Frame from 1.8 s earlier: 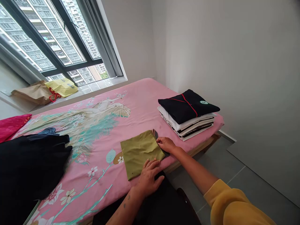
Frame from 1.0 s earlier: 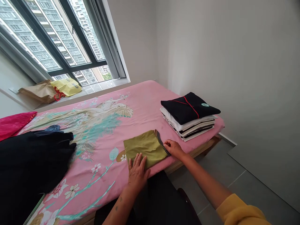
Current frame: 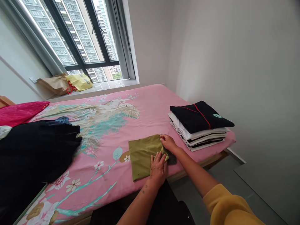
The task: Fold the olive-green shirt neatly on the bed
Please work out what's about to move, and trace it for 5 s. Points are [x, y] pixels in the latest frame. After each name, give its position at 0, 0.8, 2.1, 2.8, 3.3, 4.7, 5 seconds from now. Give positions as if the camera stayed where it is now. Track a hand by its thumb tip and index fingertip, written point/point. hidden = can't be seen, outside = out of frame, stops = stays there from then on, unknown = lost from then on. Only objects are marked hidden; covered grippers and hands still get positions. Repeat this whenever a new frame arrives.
olive-green shirt: [147, 156] [122, 166] [128, 166] [131, 166] stops
left hand: [165, 162]/[166, 155] [93, 176]/[96, 171] [128, 172]/[131, 167] [145, 168]/[146, 157] [151, 173]/[153, 160] [148, 164]/[149, 164] [139, 160]/[137, 158]
right hand: [161, 139]/[160, 137] [113, 136]/[115, 136] [168, 161]/[171, 162] [173, 166]/[171, 163] [172, 168]/[170, 165] [170, 166]/[171, 166] [167, 164]/[169, 165]

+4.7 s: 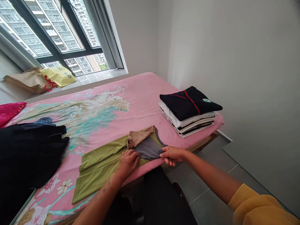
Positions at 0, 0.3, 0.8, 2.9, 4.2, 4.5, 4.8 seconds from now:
olive-green shirt: [123, 161] [121, 161] [121, 163] [119, 162] [116, 161] [117, 161] [119, 162]
left hand: [138, 157]/[140, 157] [130, 154]/[128, 152] [133, 156]/[129, 159] [138, 155]/[141, 151] [140, 140]/[141, 139] [141, 142]/[142, 142] [143, 146]/[145, 142]
right hand: [161, 156]/[162, 155] [158, 154]/[160, 155] [161, 159]/[164, 158] [141, 145]/[137, 137] unknown

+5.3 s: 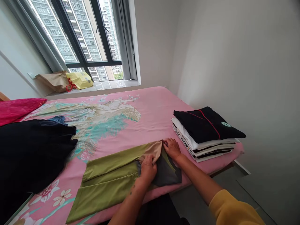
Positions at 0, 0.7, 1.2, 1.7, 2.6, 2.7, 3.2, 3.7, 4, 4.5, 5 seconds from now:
left hand: [152, 163]/[155, 161] [163, 144]/[160, 143] [156, 144]/[157, 143] [155, 143]/[157, 143] [155, 144]/[157, 143] [155, 144]/[157, 143] [155, 144]/[156, 142] [161, 146]/[157, 141] [155, 158]/[156, 157] [162, 174]/[163, 169] [161, 166]/[163, 167]

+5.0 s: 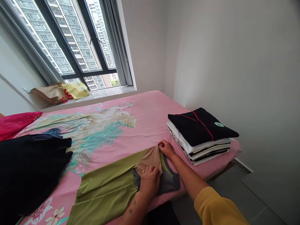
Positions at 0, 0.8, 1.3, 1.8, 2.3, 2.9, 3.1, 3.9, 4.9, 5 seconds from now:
left hand: [158, 174]/[160, 175] [156, 185]/[163, 181] [155, 182]/[158, 183] [162, 161]/[162, 151] [155, 162]/[155, 153] [137, 178]/[142, 169] [137, 188]/[141, 180] [159, 194]/[164, 188] [169, 180]/[175, 179] [167, 181]/[171, 180]
right hand: [160, 146]/[159, 145] [160, 145]/[160, 146] [161, 146]/[160, 146] [162, 145]/[160, 145] [163, 142]/[161, 141] [157, 157]/[152, 152] [158, 160]/[154, 157] [178, 188]/[176, 185] [181, 190]/[177, 180] [180, 189]/[176, 179]

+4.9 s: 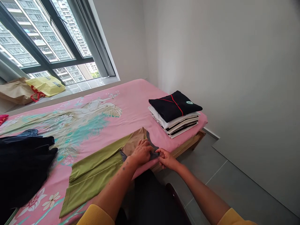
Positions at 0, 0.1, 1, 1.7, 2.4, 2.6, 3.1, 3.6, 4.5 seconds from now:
left hand: [149, 153]/[153, 152] [147, 154]/[150, 153] [149, 151]/[151, 152] [154, 151]/[153, 150] [154, 148]/[154, 149] [148, 147]/[149, 146] [140, 168]/[143, 163] [148, 157]/[150, 152] [139, 188]/[141, 177]
right hand: [159, 158]/[156, 153] [158, 158]/[156, 152] [158, 152]/[157, 151] [160, 149]/[158, 148] [160, 153]/[156, 152] [160, 156]/[156, 153] [158, 158]/[158, 157] [160, 158]/[160, 155] [138, 163]/[137, 162]

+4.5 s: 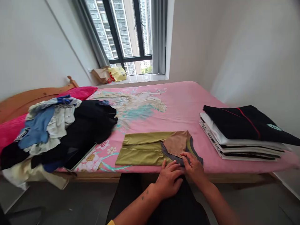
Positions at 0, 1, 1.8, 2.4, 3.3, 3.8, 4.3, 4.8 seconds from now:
olive-green shirt: [157, 149] [157, 149] [172, 143] [172, 143] [173, 146] stops
left hand: [178, 179]/[183, 171] [126, 141]/[124, 147] [173, 132]/[170, 130] [184, 136]/[184, 134] [196, 155]/[194, 142] [181, 163]/[188, 154] [164, 160]/[164, 149] [165, 163]/[173, 152]
right hand: [183, 157]/[180, 155] [170, 191]/[168, 190] [178, 182]/[175, 183] [179, 183]/[175, 182] [178, 181]/[175, 181] [188, 175]/[184, 175] [185, 178]/[182, 177] [193, 172]/[193, 170]

